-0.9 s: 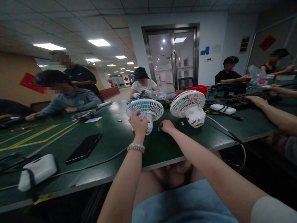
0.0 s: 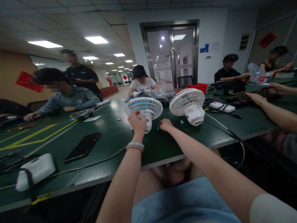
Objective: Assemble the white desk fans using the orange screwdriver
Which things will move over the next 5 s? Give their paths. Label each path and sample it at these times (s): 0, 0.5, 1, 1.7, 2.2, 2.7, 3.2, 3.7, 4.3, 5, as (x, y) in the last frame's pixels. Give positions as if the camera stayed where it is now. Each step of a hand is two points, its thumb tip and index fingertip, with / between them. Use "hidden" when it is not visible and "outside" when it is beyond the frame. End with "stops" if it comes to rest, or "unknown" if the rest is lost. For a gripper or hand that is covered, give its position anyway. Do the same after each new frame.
left hand: (142, 116)/(140, 112) (142, 117)/(140, 113) (141, 117)/(139, 112) (179, 123)/(180, 115) (185, 123)/(186, 122) (182, 123)/(184, 123) (181, 123)/(184, 122) (182, 124)/(181, 122) stops
right hand: (161, 128)/(158, 126) (162, 126)/(160, 124) (164, 123)/(162, 120) (193, 106)/(189, 101) (189, 120)/(187, 111) (190, 120)/(189, 108) stops

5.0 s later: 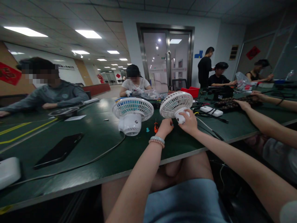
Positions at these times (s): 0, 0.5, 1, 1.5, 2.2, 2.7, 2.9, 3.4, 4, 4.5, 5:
left hand: (172, 126)/(172, 125) (173, 121)/(174, 120) (173, 120)/(175, 118) (173, 121)/(176, 120) (173, 121)/(177, 119) (174, 121)/(178, 119) (175, 121)/(178, 119) (175, 121)/(178, 118) (174, 121)/(176, 116) (174, 122)/(176, 117) (173, 122)/(175, 119)
right hand: (181, 123)/(180, 114) (180, 124)/(179, 115) (180, 124)/(179, 114) (180, 124)/(179, 114) (180, 123)/(179, 114) (180, 123)/(179, 114) (180, 123)/(180, 114) (180, 123)/(178, 115) (177, 120)/(175, 118) stops

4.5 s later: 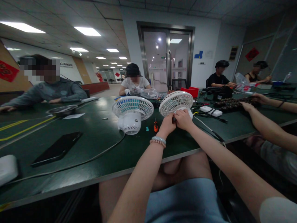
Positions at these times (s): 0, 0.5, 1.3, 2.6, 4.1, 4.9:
left hand: (174, 122)/(176, 116) (173, 122)/(175, 119) (172, 126)/(174, 126) (170, 118)/(171, 117) (172, 120)/(173, 117) (174, 120)/(174, 117)

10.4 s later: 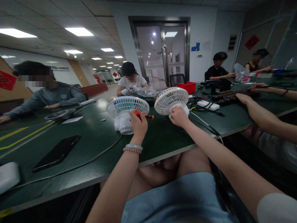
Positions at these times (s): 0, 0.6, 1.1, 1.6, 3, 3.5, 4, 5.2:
left hand: (142, 113)/(139, 110) (145, 113)/(141, 112) (145, 112)/(141, 111) (147, 112)/(143, 112) (144, 114)/(146, 115) (144, 113)/(145, 118) stops

